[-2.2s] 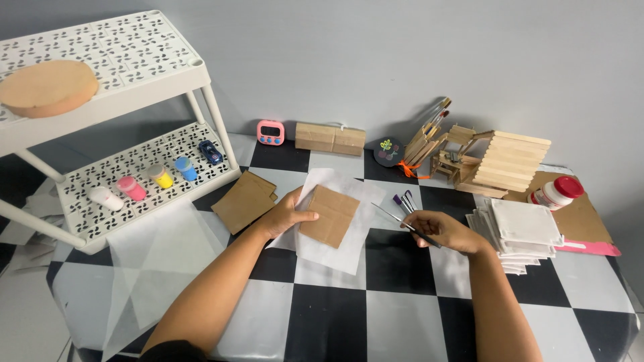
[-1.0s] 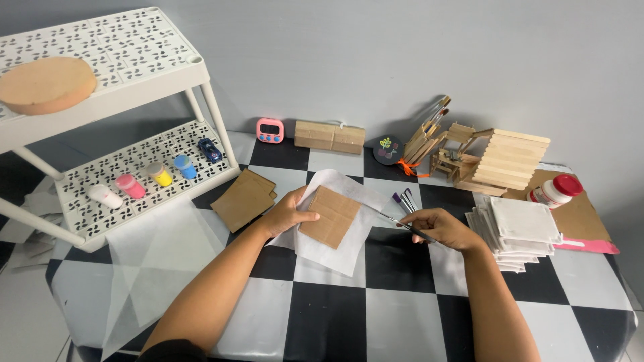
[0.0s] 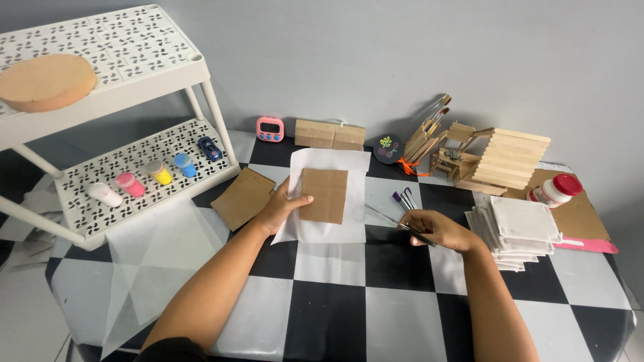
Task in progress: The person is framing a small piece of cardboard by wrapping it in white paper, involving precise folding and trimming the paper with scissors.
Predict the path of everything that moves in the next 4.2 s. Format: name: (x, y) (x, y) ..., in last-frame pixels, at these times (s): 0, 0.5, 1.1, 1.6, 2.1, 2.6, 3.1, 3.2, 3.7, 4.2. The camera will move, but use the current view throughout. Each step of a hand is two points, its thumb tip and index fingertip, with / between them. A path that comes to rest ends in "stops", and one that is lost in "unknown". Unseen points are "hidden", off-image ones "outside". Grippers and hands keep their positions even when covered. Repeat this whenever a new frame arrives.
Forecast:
brown cardboard square: (323, 196) (328, 202) (329, 204) (329, 203) (328, 198) (338, 191) (358, 207) (363, 207) (357, 214) (308, 169)
white wrapping paper sheet: (328, 227) (331, 235) (332, 237) (332, 236) (332, 232) (332, 231) (362, 242) (365, 242) (360, 244) (342, 179)
black-handled scissors: (404, 226) (394, 241) (391, 244) (392, 243) (395, 239) (390, 206) (406, 203) (409, 200) (404, 199) (352, 231)
left hand: (316, 201)/(314, 177) (323, 208)/(321, 182) (324, 209)/(324, 184) (324, 208)/(323, 184) (322, 203)/(319, 182) (338, 200)/(321, 188) (353, 231)/(342, 206) (359, 240)/(350, 205) (347, 222)/(347, 217) (309, 181)/(293, 175)
right hand: (405, 242)/(398, 230) (397, 258)/(388, 245) (393, 263)/(384, 249) (399, 259)/(388, 246) (403, 255)/(391, 240) (368, 217)/(371, 213) (371, 217)/(386, 200) (377, 214)/(392, 196) (378, 213)/(389, 199) (352, 255)/(355, 246)

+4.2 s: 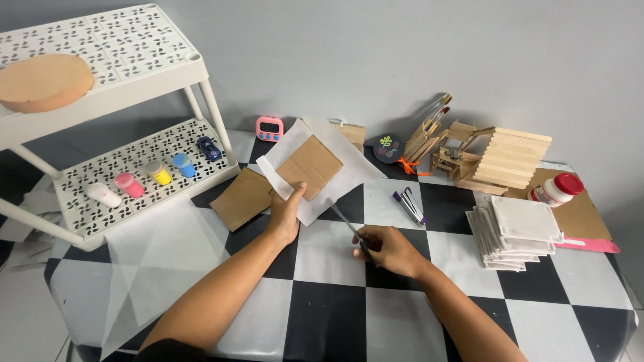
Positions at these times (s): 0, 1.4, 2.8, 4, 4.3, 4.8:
brown cardboard square: (309, 168) (315, 172) (314, 173) (314, 174) (327, 184) (332, 189)
white wrapping paper sheet: (343, 178) (349, 181) (346, 187) (345, 188) (339, 211) (338, 217)
black-handled scissors: (353, 230) (345, 242) (375, 217) (383, 211) (427, 188) (441, 203)
left hand: (310, 180)/(293, 175) (313, 182)/(301, 175) (311, 184)/(299, 168) (309, 184)/(292, 166) (316, 193)/(307, 171) (322, 197)/(315, 173)
right hand: (353, 254)/(356, 246) (344, 264)/(343, 254) (370, 234)/(367, 226) (390, 229)/(380, 208) (433, 208)/(438, 202) (450, 222)/(447, 227)

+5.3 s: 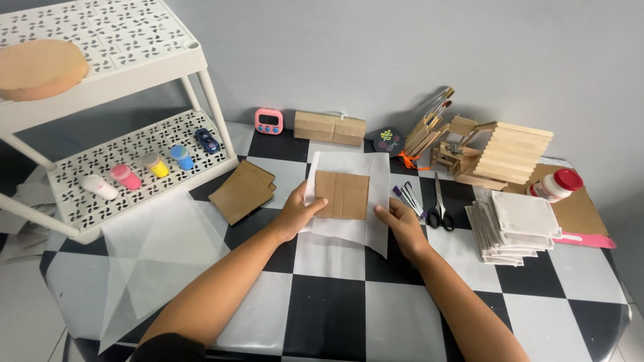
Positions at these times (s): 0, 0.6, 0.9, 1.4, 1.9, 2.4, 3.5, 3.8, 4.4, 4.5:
brown cardboard square: (341, 195) (340, 196) (341, 200) (343, 207) (356, 206) (351, 211) (338, 190) stops
white wrapping paper sheet: (345, 225) (344, 226) (353, 226) (357, 226) (365, 219) (360, 223) (345, 206) stops
left hand: (329, 202)/(329, 182) (331, 204)/(330, 180) (333, 209)/(335, 186) (335, 211)/(340, 189) (332, 201)/(335, 194) (332, 209)/(338, 197) (323, 192)/(325, 184) (323, 192)/(323, 185) (324, 195)/(325, 191) (322, 193)/(324, 191)
right hand: (372, 206)/(370, 201) (388, 203)/(364, 207) (370, 215)/(367, 210) (367, 215)/(370, 218) (373, 208)/(372, 210) (371, 216)/(389, 195) (348, 202)/(346, 183) (342, 205)/(345, 181) (354, 206)/(354, 198) (354, 207)/(353, 199)

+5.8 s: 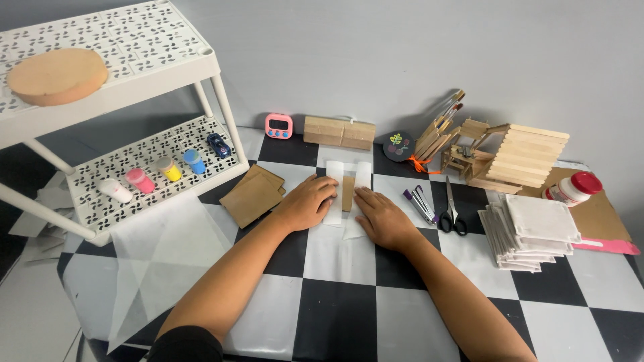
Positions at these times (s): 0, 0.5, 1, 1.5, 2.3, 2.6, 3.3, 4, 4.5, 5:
white wrapping paper sheet: (351, 212) (352, 211) (357, 189) (358, 189) (358, 187) (351, 196) (354, 195) stops
left hand: (331, 201)/(333, 199) (331, 204)/(336, 195) (336, 217)/(333, 205) (336, 211)/(335, 209) (335, 205)/(338, 208) (333, 203)/(338, 205) (332, 205)/(344, 185) (340, 207)/(341, 206) stops
right hand: (357, 217)/(354, 198) (353, 240)/(357, 212) (358, 212)/(356, 212) (360, 221)/(359, 209) (364, 205)/(355, 204) (361, 202)/(356, 190) (362, 206)/(366, 176) (373, 199)/(372, 188) (367, 201)/(370, 199) (364, 200)/(363, 203)

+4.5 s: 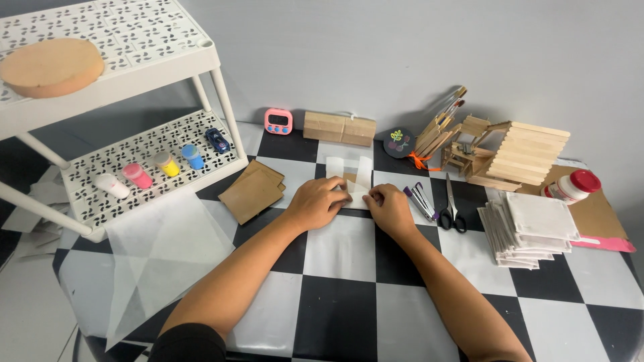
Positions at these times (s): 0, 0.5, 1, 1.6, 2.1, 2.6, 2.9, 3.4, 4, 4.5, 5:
brown cardboard square: (350, 182) (350, 181) (351, 180) (350, 181) (349, 176) (348, 174) (345, 179) (352, 173) (370, 165) (368, 167) (361, 169)
white wrapping paper sheet: (358, 188) (357, 189) (357, 188) (359, 188) (357, 185) (355, 187) (353, 191) (357, 187) (369, 179) (367, 181) (363, 182)
left hand: (341, 204)/(344, 203) (341, 203)/(343, 202) (342, 203)/(343, 203) (343, 203)/(351, 193) (343, 202)/(326, 188) (344, 196)/(339, 183) (347, 202)/(342, 189) (345, 192)/(331, 167) (345, 189)/(341, 173) (342, 185)/(340, 182) (337, 187)/(326, 152)
right hand: (368, 197)/(370, 195) (365, 196)/(364, 200) (367, 197)/(364, 194) (363, 199)/(374, 192) (364, 197)/(371, 188) (369, 192)/(370, 183) (369, 192)/(368, 185) (370, 192)/(371, 184) (381, 188)/(385, 180) (379, 188)/(383, 179) (374, 190)/(378, 178)

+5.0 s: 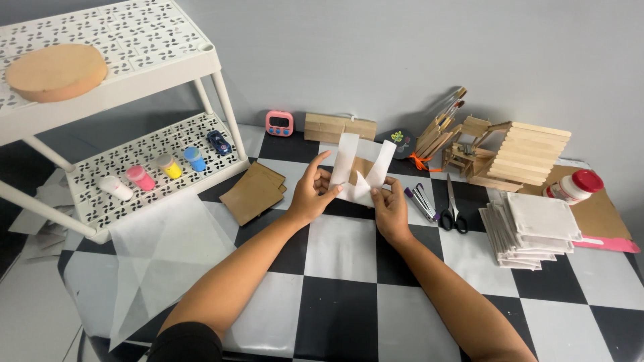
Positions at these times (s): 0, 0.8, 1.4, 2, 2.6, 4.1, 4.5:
brown cardboard square: (361, 170) (355, 173) (342, 169) (338, 161) (350, 168) stops
white wrapping paper sheet: (363, 183) (359, 186) (350, 182) (349, 172) (358, 179) stops
purple and silver stapler: (421, 202) (421, 202) (421, 202) (385, 191) (384, 206) (364, 214) (364, 213)
left hand: (337, 187)/(327, 153) (339, 197)/(345, 174) (336, 198)/(353, 183) (338, 188)/(349, 170) (348, 198)/(360, 181) (358, 193)/(364, 180) (357, 193)/(362, 178)
right hand: (375, 190)/(378, 179) (377, 193)/(375, 176) (390, 179)/(383, 171) (381, 185)/(380, 184) (382, 182)/(369, 191) (346, 209)/(351, 222) (343, 209)/(351, 212)

